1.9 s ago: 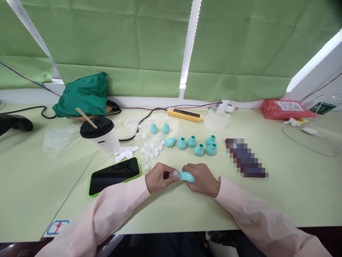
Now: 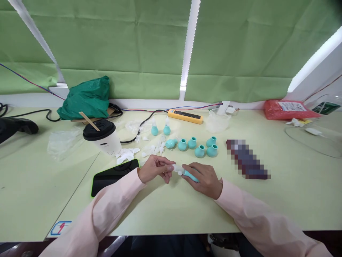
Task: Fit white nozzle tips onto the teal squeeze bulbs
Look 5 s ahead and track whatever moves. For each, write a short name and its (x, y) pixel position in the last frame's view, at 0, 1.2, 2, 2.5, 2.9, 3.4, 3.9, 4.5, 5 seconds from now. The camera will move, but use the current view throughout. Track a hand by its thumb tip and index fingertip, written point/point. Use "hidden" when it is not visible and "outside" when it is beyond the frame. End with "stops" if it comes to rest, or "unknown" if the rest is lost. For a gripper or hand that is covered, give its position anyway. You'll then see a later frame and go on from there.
teal squeeze bulb: (191, 176) (183, 134) (179, 131) stops
white nozzle tip: (174, 168) (175, 121) (181, 120) stops
left hand: (174, 168)/(176, 167) (182, 127)/(182, 121) (181, 123)/(180, 114) (165, 151)/(164, 149) (160, 151)/(163, 147) (164, 153)/(163, 153) (166, 160)/(166, 161) (171, 158)/(173, 155) (143, 152)/(147, 149)
right hand: (185, 177)/(180, 168) (190, 165)/(195, 152) (187, 169)/(189, 159) (183, 176)/(181, 172) (183, 176)/(181, 174) (183, 177)/(181, 174) (183, 176)/(181, 173) (184, 172)/(182, 169) (182, 175)/(181, 175)

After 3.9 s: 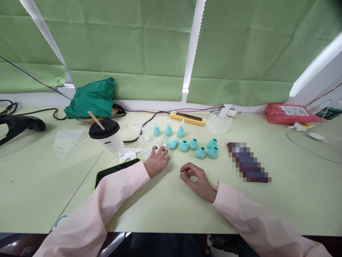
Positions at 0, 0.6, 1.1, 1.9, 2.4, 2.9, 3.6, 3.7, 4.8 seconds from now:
left hand: (167, 160)/(167, 161) (172, 158)/(174, 155) (145, 151)/(149, 149) (178, 174)/(177, 167) (180, 177)/(180, 168) (180, 176)/(179, 168) (180, 174)/(179, 167) (180, 175)/(179, 168) (176, 169)/(176, 163)
right hand: (183, 175)/(182, 173) (185, 172)/(182, 169) (182, 175)/(181, 174) (187, 171)/(186, 170) (183, 175)/(182, 172) (185, 174)/(179, 172) (183, 178)/(178, 171) (182, 179)/(178, 171) (197, 155)/(200, 151)

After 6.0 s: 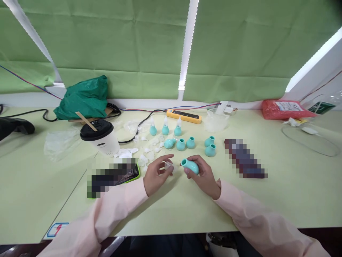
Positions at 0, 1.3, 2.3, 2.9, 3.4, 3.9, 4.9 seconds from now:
teal squeeze bulb: (191, 166) (188, 174) (190, 177) (190, 175) (193, 176) (193, 176) (189, 180)
clear plastic nozzle collar: (169, 166) (174, 171) (179, 170) (182, 169) (178, 173) stops
left hand: (174, 168)/(174, 157) (176, 175)/(177, 168) (166, 168)/(170, 157) (152, 170)/(157, 166) (172, 179)/(171, 169) (171, 175)/(175, 167) (176, 177)/(176, 171)
right hand: (186, 169)/(189, 162) (181, 181)/(182, 170) (183, 168)/(182, 171) (185, 170)/(183, 168) (183, 179)/(181, 170) (184, 179)/(182, 169) (182, 180)/(180, 175)

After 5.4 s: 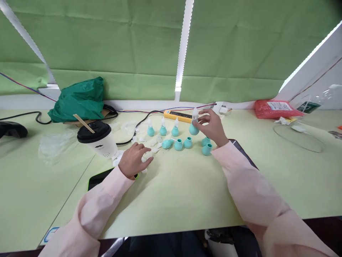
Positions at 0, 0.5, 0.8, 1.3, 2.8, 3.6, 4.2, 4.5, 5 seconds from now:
teal squeeze bulb: (194, 128) (190, 133) (190, 133) hidden (190, 134) stops
clear plastic nozzle collar: (195, 118) hidden hidden hidden (192, 128) stops
white nozzle tip: (196, 111) (190, 123) (191, 124) hidden (193, 125) stops
left hand: (153, 157)/(151, 150) (147, 165)/(146, 160) (144, 162)/(146, 160) (144, 165)/(147, 160) (159, 160)/(162, 153) (170, 168)/(172, 165) (175, 172)/(177, 168) (173, 172)/(176, 168) (171, 175)/(179, 166)
right hand: (193, 123)/(196, 116) (190, 129)/(191, 121) (190, 130)/(193, 124) (180, 123)/(180, 113) (178, 171)/(176, 167) (180, 175)/(179, 167) (180, 171)/(180, 169) (179, 171)/(178, 170) (179, 171)/(176, 169)

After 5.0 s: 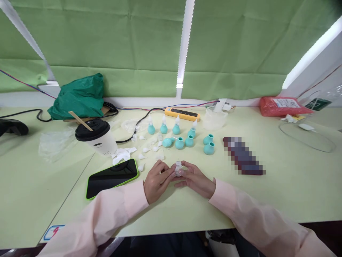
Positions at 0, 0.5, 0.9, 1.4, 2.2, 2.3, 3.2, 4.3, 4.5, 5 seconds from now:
teal squeeze bulb: (180, 143) (180, 143) (180, 143) (180, 143) (172, 154) (167, 161) (166, 170) (163, 176) (162, 177) (160, 179)
clear plastic nozzle collar: (178, 168) (180, 168) (180, 168) (180, 169) (191, 158) (189, 160) (181, 172) (178, 178) (177, 178) (172, 181)
left hand: (171, 175)/(179, 166) (172, 180)/(182, 167) (168, 176)/(180, 167) (169, 175)/(180, 167) (176, 157)/(176, 150) (173, 166)/(174, 158) (178, 178)/(176, 168) (174, 182)/(173, 175) (172, 183)/(172, 176) (167, 184)/(170, 178)
right hand: (179, 171)/(176, 168) (180, 171)/(182, 168) (180, 170)/(183, 168) (180, 174)/(184, 169) (190, 164)/(191, 156) (189, 165)/(190, 156) (182, 176)/(180, 170) (177, 172)/(176, 170) (170, 157)/(167, 153) (154, 150)/(154, 147)

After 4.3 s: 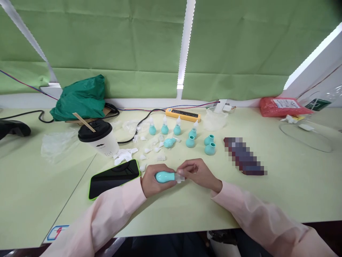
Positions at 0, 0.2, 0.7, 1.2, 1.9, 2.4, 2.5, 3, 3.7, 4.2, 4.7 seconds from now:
teal squeeze bulb: (165, 176) (164, 177) (162, 179) (158, 171) (160, 174) (161, 176) (160, 174) (161, 174) (182, 145) stops
clear plastic nozzle collar: (180, 178) (178, 178) (174, 181) (168, 169) (172, 174) (173, 177) (172, 175) (172, 171) (179, 150) (183, 139) (183, 139)
white nozzle tip: hidden hidden hidden (177, 154) (180, 173) (180, 176) (180, 174) (181, 167) (184, 146) (185, 135) (185, 135)
left hand: (176, 182)/(175, 175) (174, 183)/(173, 176) (169, 184)/(172, 178) (170, 172)/(168, 168) (172, 179)/(172, 172) (173, 181)/(174, 174) (173, 180)/(174, 173) (171, 178)/(175, 168) (158, 161)/(158, 157) (155, 162)/(156, 157) (151, 150)/(151, 150)
right hand: (179, 172)/(178, 170) (171, 157)/(168, 153) (156, 151)/(155, 147) (173, 160)/(170, 152) (180, 179)/(180, 178) (181, 181)/(181, 182) (180, 180)/(179, 181) (180, 172)/(177, 167) (179, 133)/(181, 124) (155, 143)/(153, 145) (157, 151)/(154, 146)

